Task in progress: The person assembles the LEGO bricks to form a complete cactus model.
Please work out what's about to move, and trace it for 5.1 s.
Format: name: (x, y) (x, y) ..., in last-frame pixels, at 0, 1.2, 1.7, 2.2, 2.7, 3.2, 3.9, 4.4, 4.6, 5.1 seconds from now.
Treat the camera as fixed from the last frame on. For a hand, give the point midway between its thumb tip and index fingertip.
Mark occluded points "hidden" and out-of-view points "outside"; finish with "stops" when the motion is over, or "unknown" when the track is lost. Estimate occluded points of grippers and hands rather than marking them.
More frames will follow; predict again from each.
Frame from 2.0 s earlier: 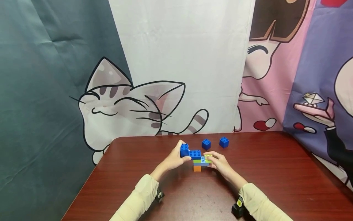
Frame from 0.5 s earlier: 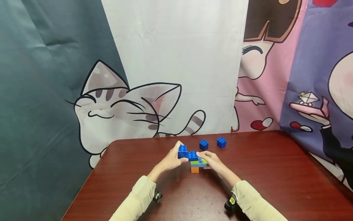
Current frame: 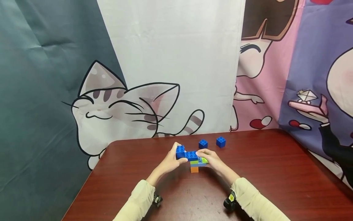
right hand: (196, 153) (196, 153) (196, 153) (196, 152) (203, 147) (208, 141) (203, 144) (204, 145) (206, 143) (212, 143)

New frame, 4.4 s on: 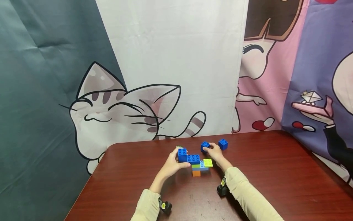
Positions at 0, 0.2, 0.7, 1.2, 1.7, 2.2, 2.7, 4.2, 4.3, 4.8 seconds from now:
blue square LEGO brick: (205, 147) (207, 147) (212, 148) (216, 150) (215, 154) (213, 157) stops
right hand: (206, 147) (208, 145) (214, 146) (218, 145) (215, 149) (212, 152) stops

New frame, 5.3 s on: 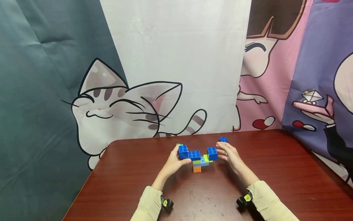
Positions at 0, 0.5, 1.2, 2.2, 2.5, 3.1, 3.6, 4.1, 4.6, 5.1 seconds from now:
blue square LEGO brick: (223, 140) (223, 140) (223, 142) (223, 143) (221, 143) (217, 139) (207, 143) (203, 148) (202, 150) (200, 150)
right hand: (219, 144) (226, 137) (224, 140) (223, 141) (222, 141) (218, 137) (207, 142) (203, 147) (200, 150) (199, 150)

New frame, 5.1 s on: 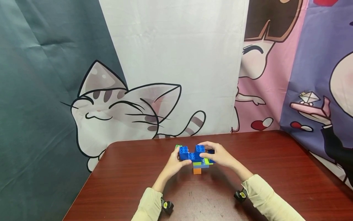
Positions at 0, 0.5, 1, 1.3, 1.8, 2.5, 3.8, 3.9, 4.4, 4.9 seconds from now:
left hand: (189, 155) (189, 155) (189, 155) (189, 155) (189, 154) (185, 156) (176, 148) (177, 149) (178, 151) (171, 146)

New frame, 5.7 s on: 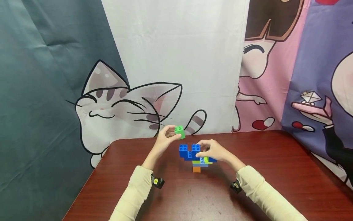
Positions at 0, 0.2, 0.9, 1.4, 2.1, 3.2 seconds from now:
green square LEGO brick: (180, 132) (189, 134) (195, 140) stops
left hand: (179, 132) (188, 134) (194, 140) (195, 143) stops

